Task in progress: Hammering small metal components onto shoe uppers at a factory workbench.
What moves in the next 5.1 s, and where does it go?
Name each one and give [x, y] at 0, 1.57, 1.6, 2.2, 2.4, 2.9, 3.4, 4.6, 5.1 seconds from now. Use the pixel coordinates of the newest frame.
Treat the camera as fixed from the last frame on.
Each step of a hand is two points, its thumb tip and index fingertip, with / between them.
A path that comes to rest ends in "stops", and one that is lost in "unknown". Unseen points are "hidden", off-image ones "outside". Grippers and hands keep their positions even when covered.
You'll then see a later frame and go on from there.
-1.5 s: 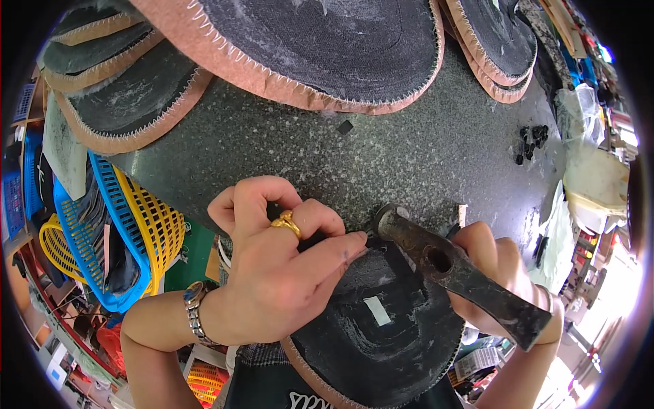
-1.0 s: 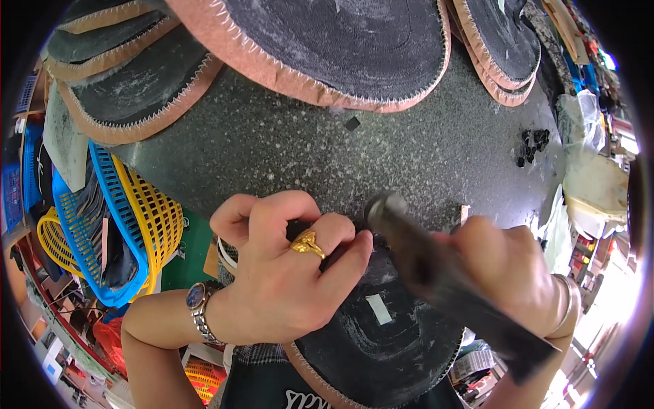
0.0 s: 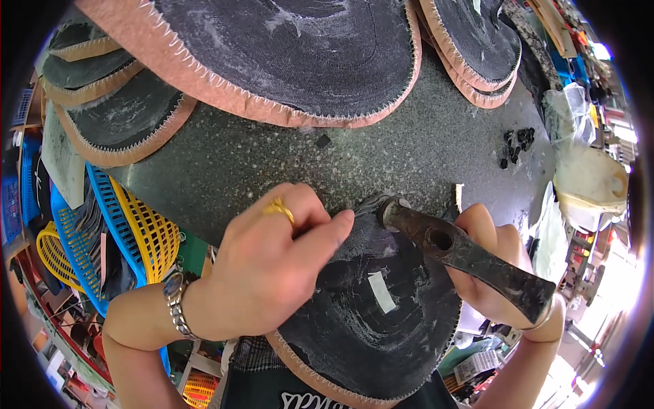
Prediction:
metal hammer: [460, 254] [468, 242] [461, 246] [452, 229] [438, 239] [453, 220] [434, 245] [505, 185] [467, 290]
black shoe upper with tan trim: [368, 312] [377, 298] [378, 297] [382, 298] [388, 298] [401, 291] [402, 295] [410, 261] [336, 279]
left hand: [324, 236]/[350, 218] [309, 215]/[340, 199] [308, 215]/[340, 199] [315, 216]/[326, 200] [316, 222]/[328, 200] [325, 228]/[333, 207] [328, 224]/[335, 214] [357, 211]/[354, 184] [342, 227]/[351, 218]
right hand: [446, 260]/[447, 246] [454, 247]/[457, 228] [452, 245]/[456, 225] [438, 227]/[443, 210] [426, 220]/[446, 197] [436, 225]/[439, 212] [423, 217]/[443, 209] [462, 196]/[481, 182] [417, 306]/[438, 273]

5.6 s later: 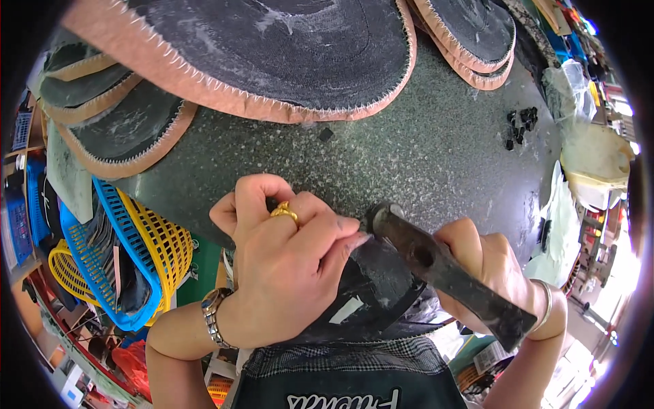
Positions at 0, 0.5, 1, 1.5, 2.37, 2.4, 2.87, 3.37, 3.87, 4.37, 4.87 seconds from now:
metal hammer: [448, 271] [452, 261] [443, 274] [509, 255] [482, 31] [480, 32] outside outside [534, 13] [585, 116] [424, 303]
black shoe upper with tan trim: [366, 297] [382, 295] [374, 304] [374, 262] [329, 80] stops
black shoe upper with tan trim: [468, 26] [468, 26] [468, 26] [468, 26] [429, 22] [426, 23] [534, 33] [560, 96] hidden [369, 280] [365, 303]
left hand: [347, 238]/[347, 230] [336, 252]/[347, 249] [348, 290]/[352, 265] [382, 297]/[403, 266] outside outside unknown
right hand: [434, 273]/[435, 255] [431, 240]/[450, 221] [424, 253]/[451, 249] [480, 273]/[487, 257] outside outside outside/[473, 2] outside [427, 7]/outside [540, 134]/[557, 104] [432, 306]/[435, 281]

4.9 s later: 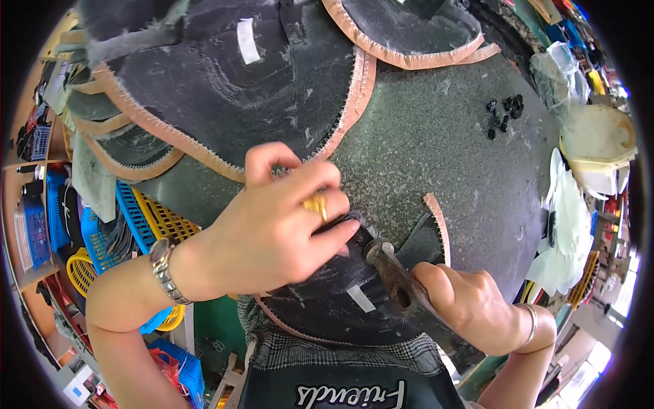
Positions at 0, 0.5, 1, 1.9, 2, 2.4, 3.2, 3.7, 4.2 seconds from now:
metal hammer: [411, 297] [423, 302] [443, 276] [428, 274] [433, 273] [428, 268] [426, 254] [467, 267] [439, 260]
black shoe upper with tan trim: [353, 297] [342, 282] [351, 282] [349, 285] [350, 288] [354, 290] [356, 292] [372, 285] [368, 278]
left hand: [333, 253]/[352, 232] [329, 229]/[340, 220] [311, 235]/[326, 230] [316, 237]/[331, 220] [321, 239]/[333, 221] [307, 252]/[332, 238] [315, 273]/[321, 249] [339, 231]/[348, 215] [322, 241]/[336, 222]
right hand: [420, 301]/[419, 274] [434, 295]/[414, 253] [436, 256]/[437, 244] [437, 257]/[439, 251] [436, 257]/[439, 251] [436, 244]/[436, 228] [420, 253]/[435, 242] [449, 258]/[461, 243] [432, 241]/[435, 224]

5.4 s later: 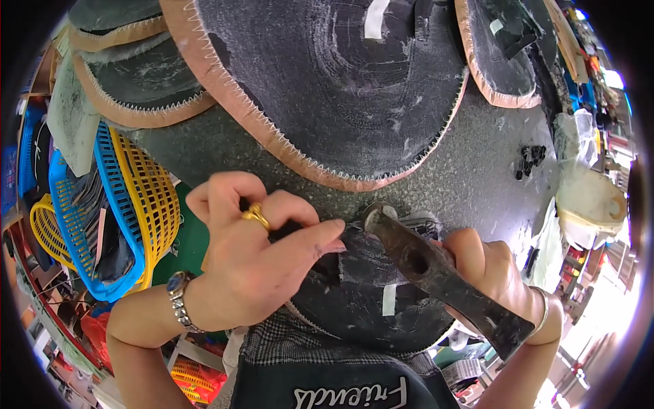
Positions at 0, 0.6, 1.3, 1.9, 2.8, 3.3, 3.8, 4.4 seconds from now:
metal hammer: [441, 278] [441, 278] [445, 279] [436, 293] [604, 209] [552, 51] [527, 72] hidden
black shoe upper with tan trim: [376, 286] [373, 294] [382, 299] [377, 309] outside outside outside outside
black shoe upper with tan trim: [499, 51] [499, 51] [499, 51] [499, 51] [499, 51] [494, 37] [477, 71] [592, 68]
left hand: [319, 247]/[339, 223] [325, 260]/[332, 230] [341, 255]/[351, 244] [339, 265]/[347, 254] unknown
right hand: [438, 270]/[443, 256] [432, 264]/[446, 255] [438, 267]/[444, 245] [446, 259]/[450, 255] [593, 184]/[585, 187] [527, 25]/[540, 38] [509, 33]/[508, 40] [506, 20]/[509, 17]

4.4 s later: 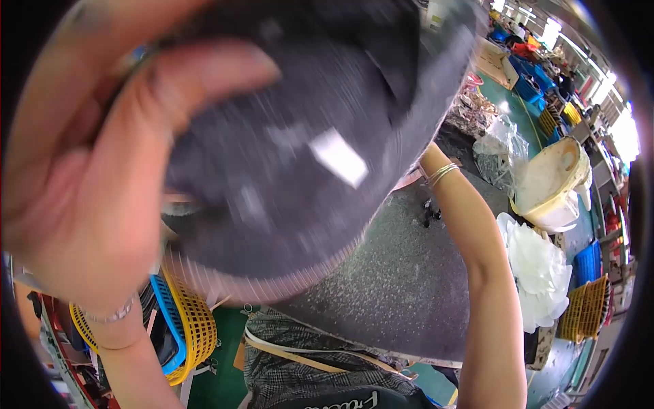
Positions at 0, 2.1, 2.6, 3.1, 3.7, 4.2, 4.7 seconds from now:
metal hammer: hidden [376, 322] [371, 320] [366, 310] [363, 301] [367, 310] [370, 303]
black shoe upper with tan trim: [312, 153] [330, 346] [331, 350] [336, 349] [338, 348] stops
left hand: [189, 118]/[214, 41] [304, 312]/[308, 294] [299, 317]/[304, 298] [299, 315]/[307, 303] [300, 322]/[302, 306] [299, 325]/[301, 313] [301, 319]/[304, 307]
right hand: [371, 110]/[377, 102] [375, 319]/[372, 305] [373, 317]/[369, 301] [359, 309]/[363, 292] [358, 303]/[361, 290] [364, 310]/[362, 297] [357, 308]/[361, 297]

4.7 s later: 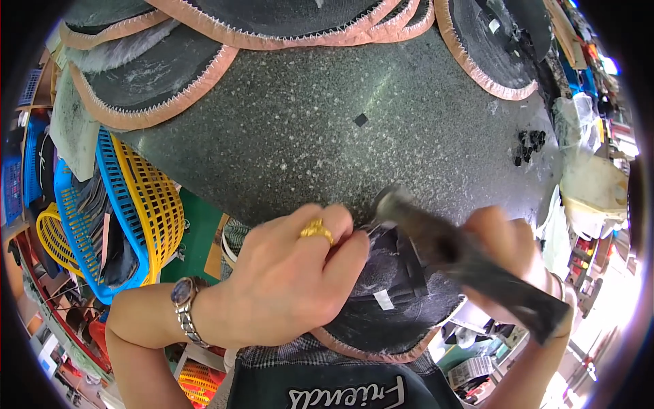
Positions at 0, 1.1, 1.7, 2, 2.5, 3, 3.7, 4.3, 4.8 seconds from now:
metal hammer: [468, 264] [465, 266] [443, 265] [442, 261] [438, 251] [428, 254] [440, 246] [439, 241] [414, 273]
black shoe upper with tan trim: [386, 294] [376, 280] [357, 277] [360, 281] [356, 281] [359, 285] [373, 286] [378, 282] [372, 296]
left hand: [345, 250]/[363, 239] [324, 235]/[352, 217] [307, 239]/[312, 203] [310, 244]/[322, 219] [315, 244]/[314, 218] [313, 245]/[324, 227] [343, 246]/[329, 217] [331, 249]/[333, 239] [331, 259]/[334, 244]
right hand: [445, 262]/[457, 248] [446, 242]/[459, 235] [434, 248]/[439, 234] [434, 224]/[459, 223] [432, 253]/[426, 234] [426, 234]/[432, 221] [418, 240]/[428, 226] [420, 233]/[436, 209] [426, 245]/[432, 235]

